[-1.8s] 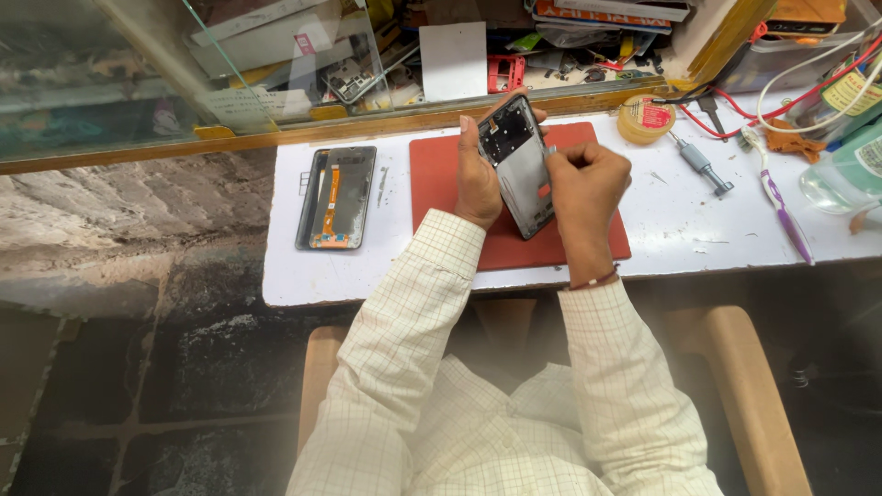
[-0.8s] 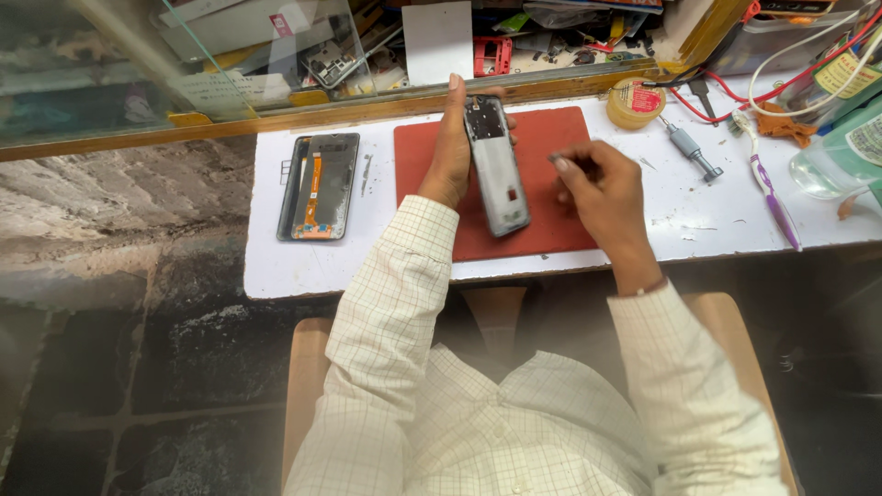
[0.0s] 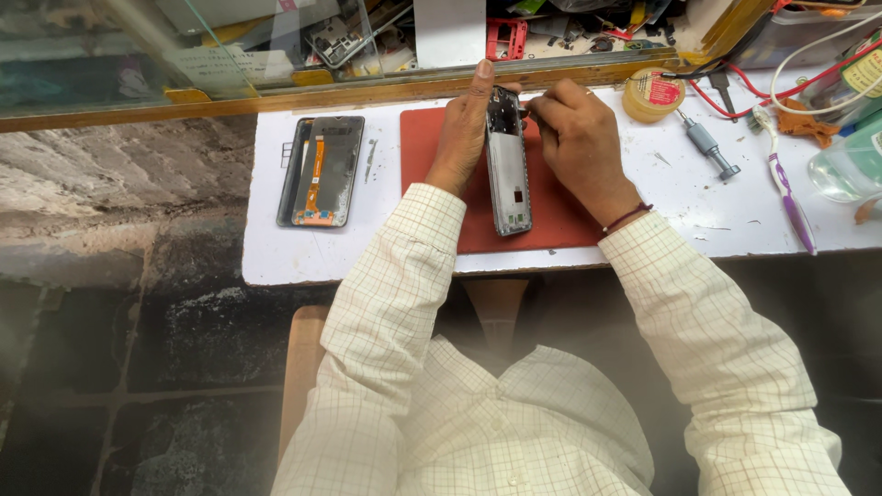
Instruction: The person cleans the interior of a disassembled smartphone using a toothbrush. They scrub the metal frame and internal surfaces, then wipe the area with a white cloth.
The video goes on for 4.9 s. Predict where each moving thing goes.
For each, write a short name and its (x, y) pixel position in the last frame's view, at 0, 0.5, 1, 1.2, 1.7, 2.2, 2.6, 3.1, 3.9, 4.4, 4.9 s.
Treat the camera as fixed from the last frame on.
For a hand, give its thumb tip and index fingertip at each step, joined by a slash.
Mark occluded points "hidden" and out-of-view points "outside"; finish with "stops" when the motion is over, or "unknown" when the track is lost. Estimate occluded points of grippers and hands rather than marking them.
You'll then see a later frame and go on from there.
small metal scraper blade: (526, 114) (529, 154) (534, 223) (537, 137) (535, 145) (538, 231) (535, 104) (549, 212) (533, 175) (530, 221) (534, 182)
left hand: (484, 69)/(518, 94) (486, 77)/(520, 101) (486, 77)/(524, 95) (487, 76)/(525, 93) (487, 77)/(525, 94) (485, 80)/(524, 92) (485, 75)/(528, 85) (485, 84)/(520, 64) (438, 139)/(463, 79) (451, 152)/(472, 79) (449, 153)/(472, 77)
right hand: (536, 114)/(532, 107) (545, 162)/(533, 154) (554, 225)/(543, 221) (549, 144)/(545, 140) (553, 152)/(542, 147) (563, 240)/(547, 231) (544, 106)/(541, 105) (569, 218)/(555, 209) (549, 183)/(539, 178) (550, 226)/(534, 222) (547, 190)/(535, 182)

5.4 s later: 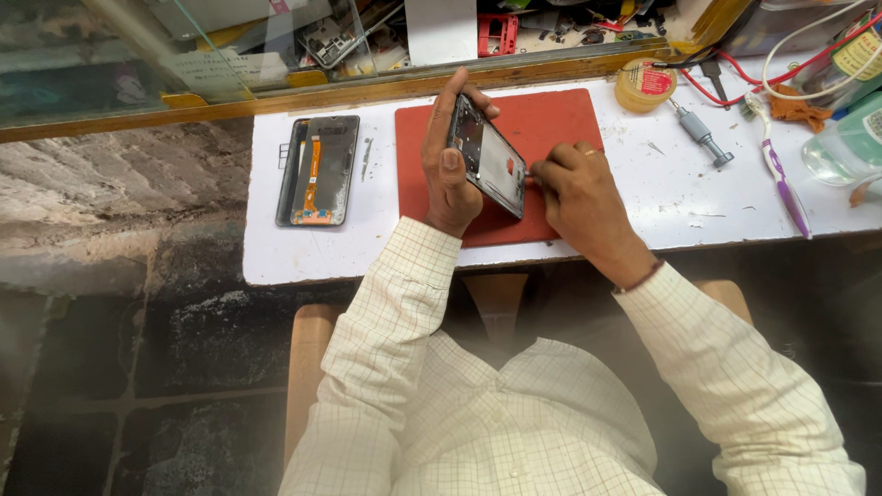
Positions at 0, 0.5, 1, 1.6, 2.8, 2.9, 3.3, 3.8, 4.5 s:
smartphone metal frame: (488, 156) (486, 159) (484, 160) (458, 190) (503, 161) (503, 162) (504, 162) (503, 161) (506, 151)
small metal scraper blade: (529, 176) (524, 214) (524, 173) (526, 214) (550, 152) (550, 154) (550, 155) (551, 149) (550, 145)
left hand: (444, 151)/(464, 76) (444, 157)/(464, 79) (445, 155)/(464, 81) (420, 188)/(413, 146) (475, 187)/(465, 161) (474, 185)/(464, 161) (473, 187)/(464, 165) (476, 194)/(464, 177) (482, 164)/(475, 148)
right hand: (542, 181)/(531, 173) (540, 220)/(527, 219) (539, 185)/(527, 182) (543, 222)/(532, 214) (555, 155)/(556, 154) (555, 157)/(556, 154) (559, 162)/(552, 155) (559, 153)/(559, 149) (554, 150)/(556, 143)

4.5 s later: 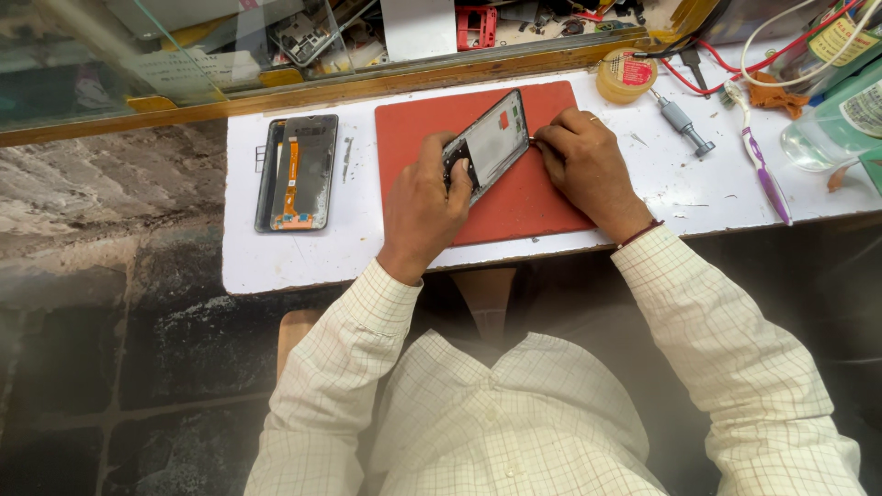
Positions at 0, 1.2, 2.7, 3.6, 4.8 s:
left hand: (464, 160)/(456, 143) (467, 173)/(458, 151) (467, 173)/(459, 154) (464, 172)/(456, 153) (479, 191)/(464, 153)
right hand: (538, 144)/(539, 137) (540, 156)/(536, 150) (540, 158)/(536, 150) (540, 150)/(536, 145) (532, 127)/(530, 119)

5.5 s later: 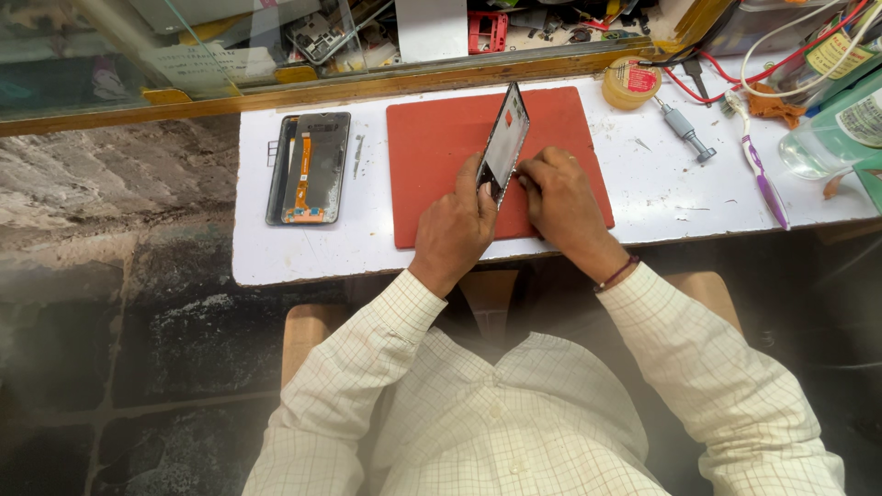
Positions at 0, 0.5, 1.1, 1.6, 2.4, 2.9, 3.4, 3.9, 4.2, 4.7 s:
smartphone metal frame: (503, 145) (505, 145) (502, 144) (503, 144) (529, 160) (498, 129) (482, 114) (485, 117) (493, 116) (494, 117)
small metal scraper blade: (517, 171) (501, 216) (532, 123) (508, 190) (525, 198) (536, 203) (527, 168) (513, 170) (510, 175) (505, 182)
left hand: (488, 188)/(473, 154) (488, 189)/(473, 156) (485, 188)/(472, 156) (487, 188)/(474, 156) (520, 151)/(485, 135) (498, 131)/(496, 88) (449, 91)/(502, 102) (454, 97)/(508, 110) (462, 112)/(516, 112) (466, 121)/(516, 111)
right hand: (523, 178)/(519, 170) (510, 227)/(501, 216) (539, 126)/(537, 122) (516, 195)/(512, 187) (513, 236)/(498, 223) (539, 203)/(535, 194) (534, 173)/(531, 165) (522, 174)/(517, 169) (517, 181)/(513, 174) (511, 187)/(506, 178)

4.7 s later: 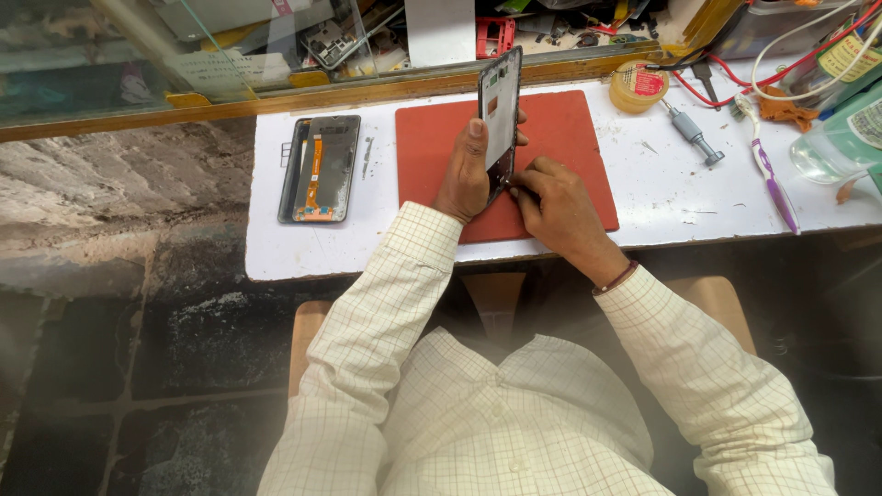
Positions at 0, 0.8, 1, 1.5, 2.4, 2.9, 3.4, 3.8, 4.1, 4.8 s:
smartphone metal frame: (499, 121) (493, 123) (494, 122) (496, 120) (495, 122) (490, 125) (516, 189) (519, 167) (465, 194) (533, 247)
small metal scraper blade: (510, 185) (518, 166) (516, 176) (510, 185) (510, 186) (526, 173) (528, 202) (530, 227) (532, 247) (611, 277)
left hand: (471, 125)/(521, 116) (462, 109)/(517, 120) (464, 111)/(517, 119) (466, 117)/(519, 114) (465, 115)/(519, 118) (458, 111)/(513, 116) (495, 118)/(556, 174) (461, 144)/(476, 128) (445, 152)/(439, 137) (546, 192)/(545, 170)
right hand: (516, 189)/(511, 181) (524, 174)/(519, 166) (524, 186)/(515, 177) (516, 192)/(512, 183) (518, 188)/(516, 181) (531, 177)/(529, 172) (576, 150)/(574, 139) (568, 208)/(570, 200) (540, 269)/(537, 258) (616, 281)/(609, 270)

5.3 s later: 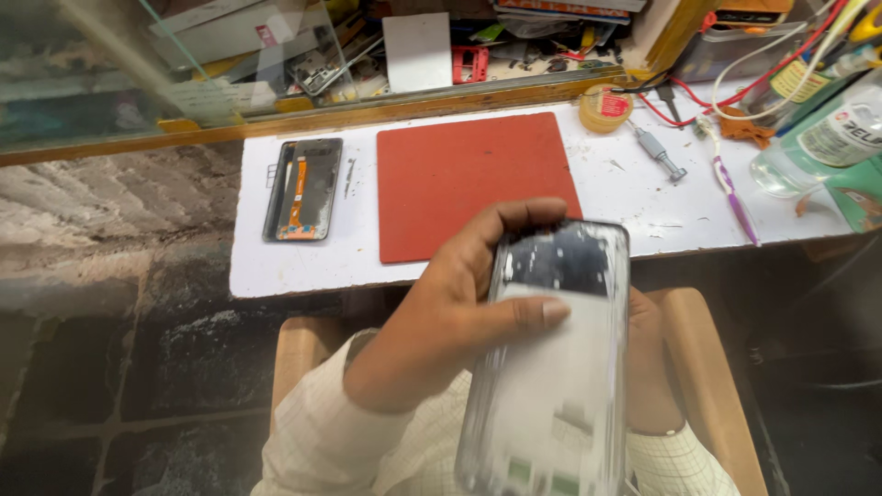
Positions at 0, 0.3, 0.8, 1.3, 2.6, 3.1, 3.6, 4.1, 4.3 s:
smartphone metal frame: (549, 361) (477, 308) (489, 290) (474, 224) (426, 168) (368, 230) (373, 237) (366, 240) (351, 251)
left hand: (557, 307)/(559, 214) (470, 279)/(454, 202) (454, 184)/(469, 191) (459, 219)/(437, 164) (355, 142)/(412, 121) (278, 211)/(358, 178) (287, 219)/(364, 187) (279, 224)/(358, 187) (260, 234)/(340, 193)
right hand: (595, 299)/(580, 290) (560, 310)/(557, 301) (544, 295)/(528, 295) (524, 262)/(503, 260) (566, 165)/(570, 170) (514, 205)/(539, 154) (541, 213)/(535, 198) (536, 224)/(541, 226) (538, 212)/(545, 216)

